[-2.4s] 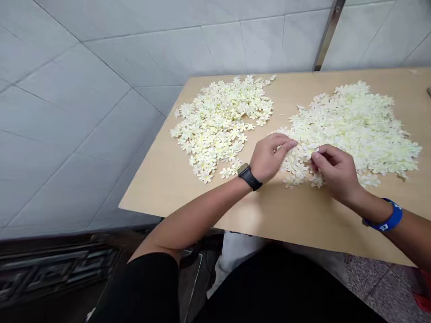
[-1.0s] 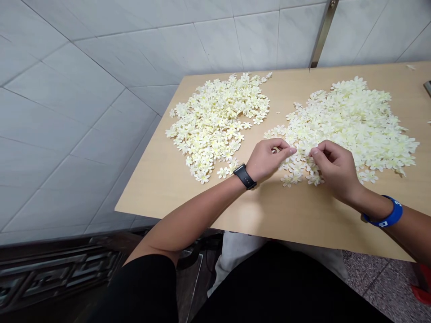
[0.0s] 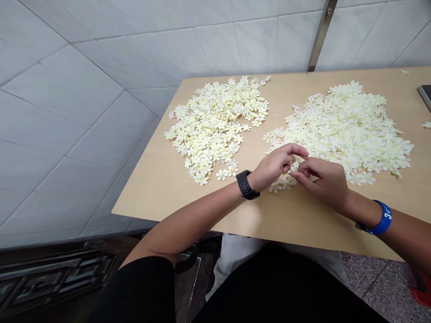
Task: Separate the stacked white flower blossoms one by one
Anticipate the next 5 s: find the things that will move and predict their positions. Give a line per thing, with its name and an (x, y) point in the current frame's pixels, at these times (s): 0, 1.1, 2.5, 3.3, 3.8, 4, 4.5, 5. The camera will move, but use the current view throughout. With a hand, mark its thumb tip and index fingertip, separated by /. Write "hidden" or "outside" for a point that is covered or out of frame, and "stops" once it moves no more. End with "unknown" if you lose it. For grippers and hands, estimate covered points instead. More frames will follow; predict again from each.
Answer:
white flower blossom stack: (294, 167) (296, 163) (296, 159) hidden hidden hidden hidden hidden
left hand: (292, 161)/(305, 156) (298, 170)/(302, 154) (298, 158)/(292, 165) (286, 142)/(284, 149) (245, 128)/(256, 127) (233, 121)/(241, 116) (248, 130)/(249, 130) (271, 136)/(271, 134)
right hand: (292, 172)/(303, 180) (300, 167)/(295, 167) (298, 163)/(301, 162) (316, 149)/(307, 145) (281, 192)/(269, 180) (290, 173)/(282, 159) (295, 175)/(286, 172) (303, 166)/(295, 161)

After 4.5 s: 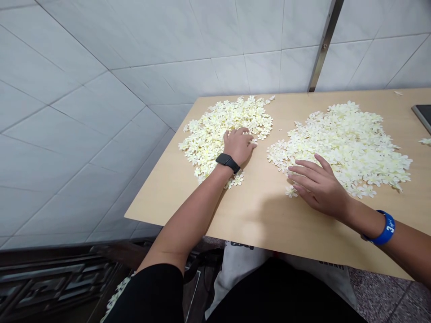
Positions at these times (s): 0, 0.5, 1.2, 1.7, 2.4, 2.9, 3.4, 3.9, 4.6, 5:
white flower blossom stack: hidden hidden (300, 171) (300, 173) (302, 171) (299, 173) (311, 164) (302, 168) (303, 173) (298, 171)
left hand: (254, 142)/(254, 142) (275, 148)/(275, 147) (299, 172)/(303, 167) (301, 172)/(293, 183) (305, 174)/(301, 173) (304, 168)/(292, 178) (299, 165)/(296, 166) (303, 170)/(300, 173) (307, 173)/(296, 178) (303, 165)/(289, 178)
right hand: (297, 185)/(289, 182) (304, 177)/(297, 172) (300, 172)/(300, 172) (303, 174)/(308, 186) (305, 172)/(304, 181) (298, 173)/(299, 178) (311, 160)/(310, 164) (303, 168)/(305, 174) (302, 168)/(305, 180) (297, 173)/(300, 177)

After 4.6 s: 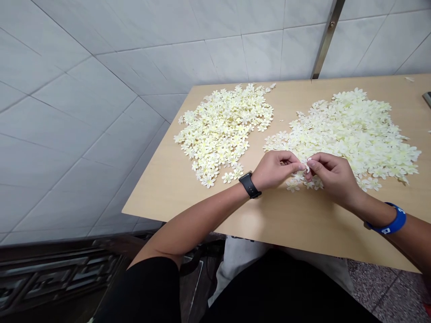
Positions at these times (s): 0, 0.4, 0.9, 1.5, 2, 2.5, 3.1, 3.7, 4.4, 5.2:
left hand: (310, 167)/(299, 172) (307, 157)/(291, 172) (305, 160)/(298, 165) (296, 156)/(290, 161) (273, 144)/(275, 146) (249, 128)/(247, 132) (296, 166)/(299, 172) (305, 173)/(301, 179) (304, 173)/(300, 174) (305, 172)/(299, 171)
right hand: (305, 161)/(308, 174) (300, 167)/(302, 171) (302, 162)/(309, 175) (314, 158)/(318, 169) (318, 159)/(310, 156) (316, 162)/(307, 164) (302, 174)/(295, 164) (299, 179)/(305, 191) (295, 184)/(299, 187) (294, 180)/(294, 183)

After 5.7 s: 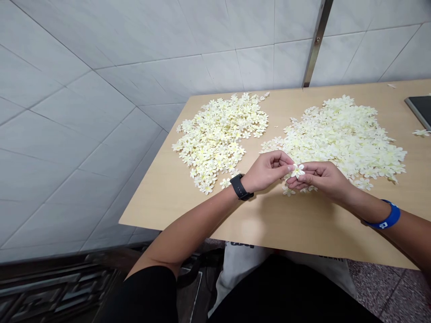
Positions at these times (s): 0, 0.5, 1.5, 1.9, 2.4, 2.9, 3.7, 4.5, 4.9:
left hand: (302, 170)/(290, 168) (301, 166)/(291, 165) (306, 175)/(291, 174) (302, 169)/(291, 167) (301, 171)/(295, 168) (300, 172)/(294, 172) (304, 174)/(292, 171) (300, 171)/(294, 166) (298, 176)/(295, 179)
right hand: (296, 177)/(291, 179) (295, 172)/(292, 178) (292, 180)/(292, 185) (298, 173)/(295, 176) (299, 175)/(294, 176) (297, 175)/(299, 174) (302, 176)/(296, 175) (303, 176)/(292, 172) (293, 185)/(297, 182)

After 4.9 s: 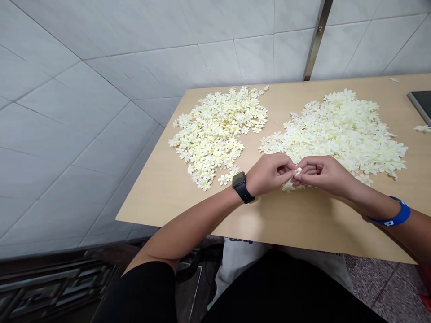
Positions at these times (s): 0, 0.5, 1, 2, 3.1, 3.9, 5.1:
white flower blossom stack: (298, 171) (296, 167) (300, 167) (297, 163) (299, 168) (298, 166) (299, 170)
left hand: (297, 172)/(295, 175) (300, 169)/(288, 166) (306, 172)/(293, 170) (295, 166)/(289, 164) (299, 171)/(292, 171) (298, 168)/(289, 167) (303, 176)/(293, 173)
right hand: (292, 181)/(296, 178) (297, 171)/(297, 169) (293, 177)/(298, 177) (294, 171)/(298, 172) (296, 177)/(295, 177) (300, 172)/(294, 173) (296, 178)/(298, 177)

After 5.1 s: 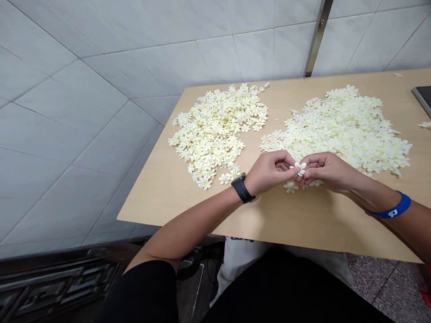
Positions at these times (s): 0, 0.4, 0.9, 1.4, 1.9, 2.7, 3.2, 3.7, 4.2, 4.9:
white flower blossom stack: (300, 169) (300, 167) (295, 165) (297, 165) (296, 161) (296, 161) (301, 160) (301, 160) (302, 160) (301, 155)
left hand: (304, 174)/(294, 171) (305, 169)/(295, 168) (293, 168)/(290, 165) (300, 167)/(292, 167) (295, 160)/(292, 163) (293, 161)/(288, 167) (295, 162)/(289, 168) (296, 161)/(289, 166) (301, 161)/(293, 167) (299, 157)/(297, 165)
right hand: (298, 177)/(299, 175) (301, 176)/(295, 175) (296, 171)/(296, 171) (292, 174)/(297, 172) (297, 164)/(299, 163) (299, 164)/(299, 166) (299, 165)/(300, 168) (299, 164)/(301, 169) (299, 163)/(302, 167) (302, 155)/(306, 157)

